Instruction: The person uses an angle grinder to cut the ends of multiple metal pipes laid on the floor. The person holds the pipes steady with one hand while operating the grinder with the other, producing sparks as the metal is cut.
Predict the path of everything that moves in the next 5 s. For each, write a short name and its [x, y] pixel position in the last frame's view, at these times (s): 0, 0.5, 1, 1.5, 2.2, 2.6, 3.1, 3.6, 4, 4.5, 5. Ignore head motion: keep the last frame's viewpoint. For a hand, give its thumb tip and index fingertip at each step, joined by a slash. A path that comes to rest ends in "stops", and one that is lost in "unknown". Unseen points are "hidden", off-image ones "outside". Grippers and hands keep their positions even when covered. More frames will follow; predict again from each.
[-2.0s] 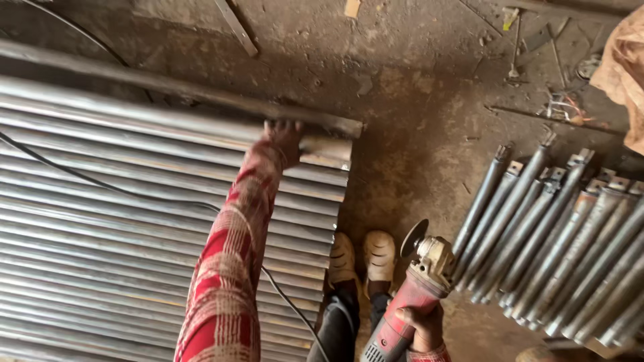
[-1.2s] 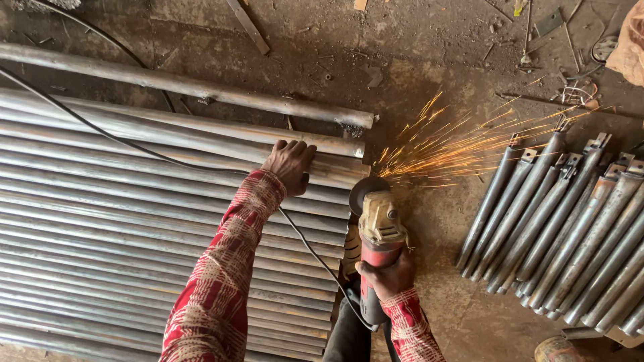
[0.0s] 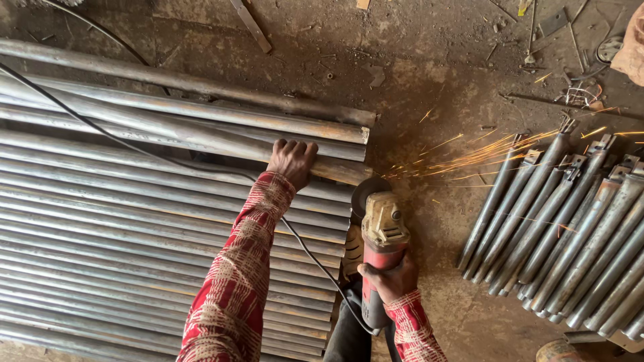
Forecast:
red angle grinder: [383, 251] [384, 254] [403, 255] [409, 255] [412, 258] [422, 261] [434, 258] [436, 262] [411, 260] [381, 257] [376, 255]
long steel pipe: [186, 134] [187, 130] [199, 92] [184, 90] stops
long steel pipe: [186, 109] [186, 109] [186, 109] [186, 109] [192, 107] [191, 121] [150, 104] [169, 135] [164, 136] [178, 143] [179, 156]
left hand: [307, 164]/[312, 147] [307, 154]/[312, 145] [328, 129]/[326, 107] [329, 132]/[306, 113] [369, 161]/[364, 138] [365, 174]/[365, 152] [368, 168]/[353, 139] [360, 173]/[336, 146] [340, 171]/[330, 145] [300, 175]/[303, 152] [295, 185]/[304, 157]
right hand: [362, 264]/[384, 238] [363, 266]/[385, 241] [382, 263]/[405, 236] [388, 263]/[407, 238] [391, 265]/[411, 244] [400, 267]/[424, 241] [411, 265]/[439, 242] [416, 266]/[446, 242] [394, 267]/[410, 245] [364, 264]/[384, 240] [358, 268]/[375, 242]

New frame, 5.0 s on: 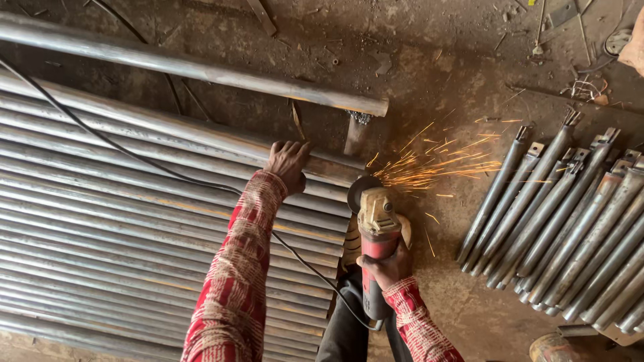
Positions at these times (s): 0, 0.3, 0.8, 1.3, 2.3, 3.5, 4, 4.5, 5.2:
red angle grinder: [379, 245] [381, 246] [386, 264] [382, 271] [376, 271] [383, 275] [385, 272] [380, 274] [378, 279]
long steel pipe: [183, 132] [184, 130] [183, 133] [176, 137] [163, 136] [159, 136] [161, 133] [154, 131] [151, 138]
left hand: [297, 174]/[307, 145] [299, 164]/[306, 151] [293, 168]/[298, 157] [294, 173]/[296, 162] [297, 165]/[299, 162] [294, 166]/[298, 162] [292, 162]/[297, 157] [293, 167]/[296, 161] [290, 177]/[296, 165]
right hand: [361, 258]/[378, 232] [362, 257]/[389, 223] [378, 270]/[377, 240] [382, 278]/[369, 263] [373, 279]/[365, 263] [379, 279]/[370, 268] [375, 282]/[376, 254] [377, 283]/[367, 265] [374, 288]/[363, 272]

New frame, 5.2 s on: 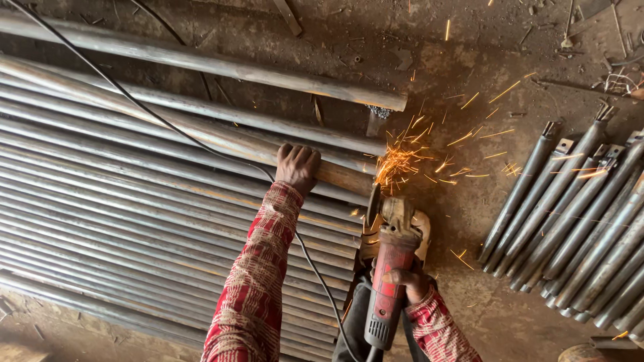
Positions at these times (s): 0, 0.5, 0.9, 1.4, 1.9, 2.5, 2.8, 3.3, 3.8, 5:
red angle grinder: [393, 267] [392, 271] [395, 261] [399, 262] [393, 258] [397, 257] [398, 253] [420, 251] [422, 247] [396, 250]
long steel pipe: [187, 129] [187, 126] [187, 127] [189, 126] [191, 124] [194, 122] [196, 123] [224, 93] [218, 86] [218, 86]
long steel pipe: [192, 109] [192, 109] [192, 109] [192, 109] [192, 109] [192, 109] [192, 109] [192, 109] [229, 106] [215, 135]
left hand: [311, 168]/[317, 156] [314, 159]/[317, 154] [312, 164]/[317, 156] [309, 170]/[319, 151] [318, 162]/[325, 147] [317, 157]/[323, 150] [322, 155]/[324, 145] [339, 130]/[340, 114] [358, 154]/[336, 126] [323, 171]/[329, 156]
right hand: [390, 275]/[380, 260] [387, 278]/[378, 261] [393, 269]/[383, 254] [382, 276]/[396, 248] [373, 270]/[395, 242] [377, 267]/[396, 241] [380, 264]/[398, 239] [403, 257]/[420, 236] [404, 254]/[421, 233] [376, 262]/[394, 239]

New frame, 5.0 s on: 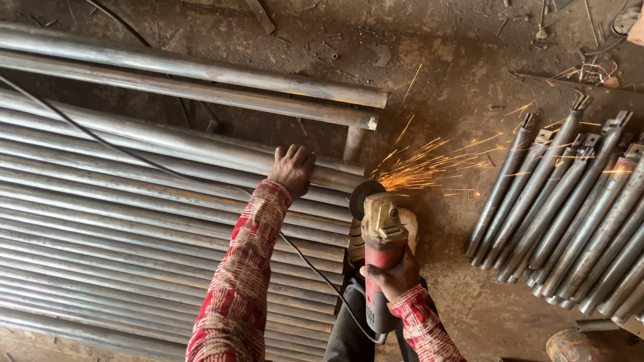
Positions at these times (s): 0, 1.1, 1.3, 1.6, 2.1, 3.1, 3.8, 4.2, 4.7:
red angle grinder: [383, 253] [379, 260] [381, 259] [386, 256] [387, 257] [407, 248] [378, 267] stops
long steel pipe: [183, 144] [176, 137] [177, 138] [178, 140] [178, 141] [182, 108] stops
long steel pipe: hidden hidden hidden hidden hidden [190, 135] [177, 149] stops
left hand: [305, 174]/[311, 159] [305, 169]/[312, 149] [308, 171]/[314, 152] [305, 178]/[311, 159] [306, 166]/[311, 156] [329, 181]/[316, 150] [305, 189]/[304, 171] [299, 188]/[308, 167] [301, 183]/[306, 163]
right hand: [364, 267]/[381, 241] [361, 273]/[382, 246] [362, 271]/[385, 240] [366, 268]/[386, 241] [368, 268]/[387, 242] [390, 254]/[406, 233] [362, 281]/[384, 256] [362, 279]/[385, 252] [360, 279]/[386, 251]

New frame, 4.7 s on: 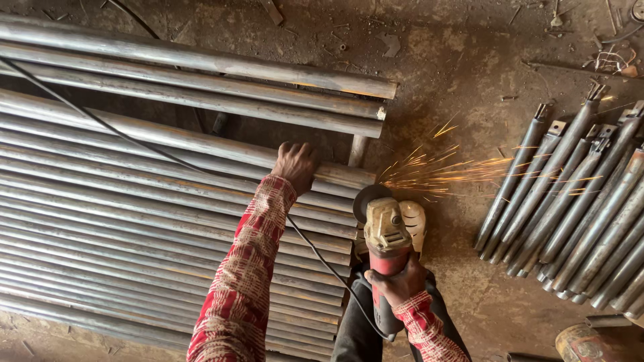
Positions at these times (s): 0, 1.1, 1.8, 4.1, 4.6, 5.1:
red angle grinder: [387, 258] [389, 259] [400, 255] hidden hidden [376, 284]
long steel pipe: [182, 158] [182, 158] [182, 158] [176, 183] stops
left hand: [309, 175]/[314, 155] [304, 176]/[313, 158] [312, 172]/[315, 157] [293, 204]/[298, 183] [292, 196]/[295, 183] [289, 202]/[293, 182]
right hand: [369, 270]/[395, 242] [370, 272]/[391, 248] [381, 263]/[398, 244] unknown

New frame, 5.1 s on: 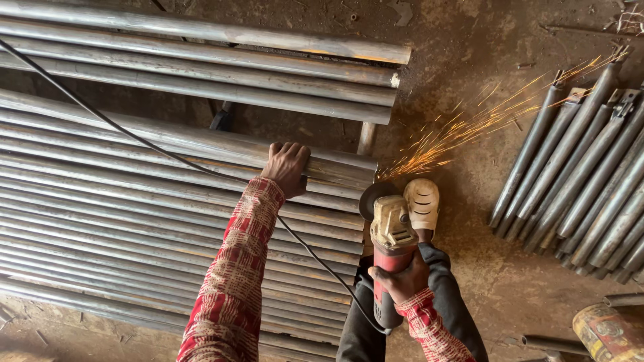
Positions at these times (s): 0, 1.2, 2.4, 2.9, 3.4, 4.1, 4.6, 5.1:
red angle grinder: [392, 254] [395, 252] [394, 253] [414, 247] [412, 250] [394, 273] [397, 272] [398, 269]
long steel pipe: [187, 143] [189, 142] [184, 140] [215, 117] [203, 108] stops
long steel pipe: [211, 134] [211, 134] [211, 134] [211, 134] [222, 133] [202, 154] [192, 154] [185, 161]
left hand: [301, 176]/[305, 154] [305, 161]/[308, 154] [302, 167]/[309, 154] [318, 149]/[325, 124] [344, 179]/[327, 148] [311, 183]/[313, 163] [310, 182]/[312, 162] [308, 188]/[311, 168]
right hand: [372, 267]/[395, 242] [375, 264]/[396, 238] [390, 262]/[382, 245] [407, 256]/[405, 241] [404, 259]/[407, 244] [390, 280]/[380, 261] [395, 283]/[384, 264] [396, 279]/[385, 261]

